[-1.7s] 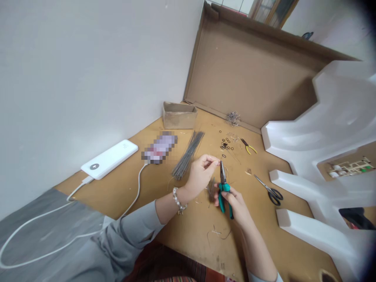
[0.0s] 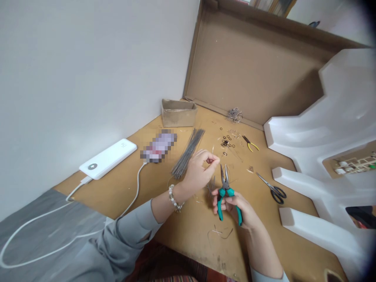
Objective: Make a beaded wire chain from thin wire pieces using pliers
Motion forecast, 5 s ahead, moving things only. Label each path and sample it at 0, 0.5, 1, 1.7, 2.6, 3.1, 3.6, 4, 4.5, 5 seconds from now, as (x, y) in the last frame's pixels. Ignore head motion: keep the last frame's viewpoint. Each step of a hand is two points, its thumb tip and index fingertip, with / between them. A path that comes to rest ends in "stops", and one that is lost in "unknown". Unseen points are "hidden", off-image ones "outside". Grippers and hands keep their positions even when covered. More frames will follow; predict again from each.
teal-handled needle-nose pliers: (226, 193) (225, 194) (226, 191) (228, 190) (232, 181) (260, 180) (239, 186) (239, 186) (241, 182) (252, 196)
thin curved wire piece: (216, 157) (213, 153) (219, 161) (219, 163) (207, 154) (234, 163) (226, 185) (226, 185) (228, 182) (228, 179)
left hand: (217, 161)/(218, 165) (215, 158)/(214, 163) (219, 162)/(218, 164) (220, 165)/(218, 168) (211, 158)/(209, 162) (226, 179)/(221, 181) (230, 197)/(226, 194) (232, 200)/(223, 203) (236, 199)/(222, 204) (230, 183)/(225, 185)
right hand: (226, 199)/(215, 194) (225, 201)/(214, 197) (224, 196)/(218, 192) (223, 193)/(219, 192) (233, 189)/(236, 187) (249, 179)/(247, 175) (230, 189)/(228, 187) (229, 187)/(229, 186) (230, 181)/(228, 181) (241, 195)/(243, 194)

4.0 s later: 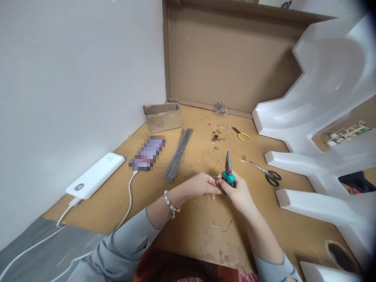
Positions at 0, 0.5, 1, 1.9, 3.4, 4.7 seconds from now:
teal-handled needle-nose pliers: (229, 177) (226, 174) (236, 186) (241, 189) (247, 190) (240, 191)
left hand: (223, 192)/(216, 197) (226, 190)/(214, 199) (217, 176)/(214, 179) (216, 179)/(213, 179) (220, 182)/(216, 182) (216, 175)/(213, 175)
right hand: (219, 180)/(220, 179) (217, 174)/(217, 174) (230, 185)/(233, 184) (253, 183)/(248, 179) (260, 189)/(259, 193) (234, 178)/(243, 178)

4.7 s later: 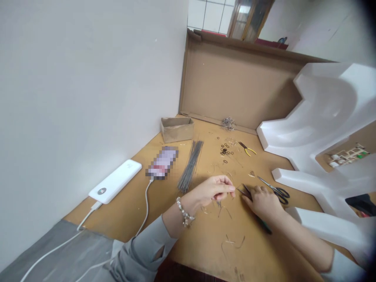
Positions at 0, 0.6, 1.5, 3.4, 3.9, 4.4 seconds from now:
teal-handled needle-nose pliers: (254, 205) (257, 201) (260, 195) stops
thin curved wire piece: (233, 189) (200, 153) (205, 156) (208, 160) hidden hidden
small cardboard box: (177, 129) (177, 127) (189, 136) stops
left hand: (236, 188)/(231, 188) (196, 150)/(195, 155) (202, 153)/(201, 158) (211, 162)/(207, 157) unknown
right hand: (245, 192)/(253, 193) (181, 123)/(182, 120) (180, 138)/(184, 133) (214, 140)/(211, 146) (272, 172)/(271, 183) (242, 185)/(241, 183)

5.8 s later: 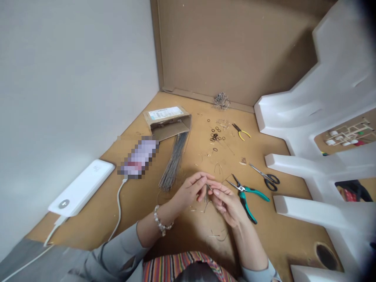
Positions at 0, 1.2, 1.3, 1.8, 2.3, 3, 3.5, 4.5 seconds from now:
thin curved wire piece: (204, 189) (205, 192) (205, 194) (203, 195) (198, 198) (199, 198) (203, 198) (209, 188)
left hand: (206, 178)/(213, 180) (207, 186)/(215, 184) (208, 189)/(217, 186) (210, 195)/(222, 184) (197, 171)/(205, 168) (200, 172)/(207, 170) (200, 171)/(207, 169) (209, 187)/(203, 197)
right hand: (214, 191)/(211, 185) (215, 194)/(211, 188) (216, 194)/(212, 189) (216, 192)/(214, 190) (219, 191)/(217, 191) (210, 194)/(210, 196) (212, 195)/(209, 196) (213, 192)/(212, 195)

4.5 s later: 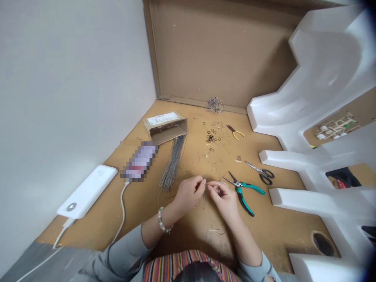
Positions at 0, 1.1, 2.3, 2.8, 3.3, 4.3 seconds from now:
teal-handled needle-nose pliers: (241, 188) (241, 188) (240, 188) (238, 198) (228, 189) (230, 204)
thin curved wire piece: (205, 183) (199, 173) (198, 172) (198, 174) (203, 178) (199, 173)
handful of small silver beads: (219, 190) hidden (210, 172) stops
left hand: (205, 182)/(201, 191) (202, 177)/(198, 181) (201, 177)/(197, 181) (201, 177)/(194, 181) (207, 182)/(204, 186) (203, 180)/(201, 184)
right hand: (209, 186)/(208, 190) (221, 178)/(219, 179) (243, 198)/(247, 186) (246, 200)/(241, 203) (227, 200)/(228, 197) (227, 208)/(225, 210)

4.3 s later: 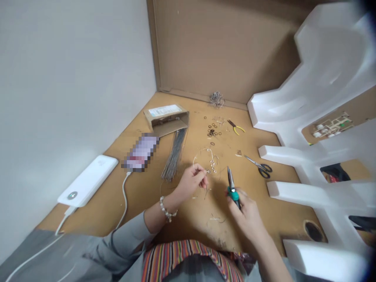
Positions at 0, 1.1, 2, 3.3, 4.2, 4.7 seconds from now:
teal-handled needle-nose pliers: (233, 193) (223, 189) (225, 194) (243, 187) (241, 183) (241, 183)
right hand: (229, 198)/(227, 199) (224, 196)/(226, 186) (224, 204)/(224, 195) (241, 191)/(248, 184) (211, 174)/(209, 173) (214, 175)/(213, 171)

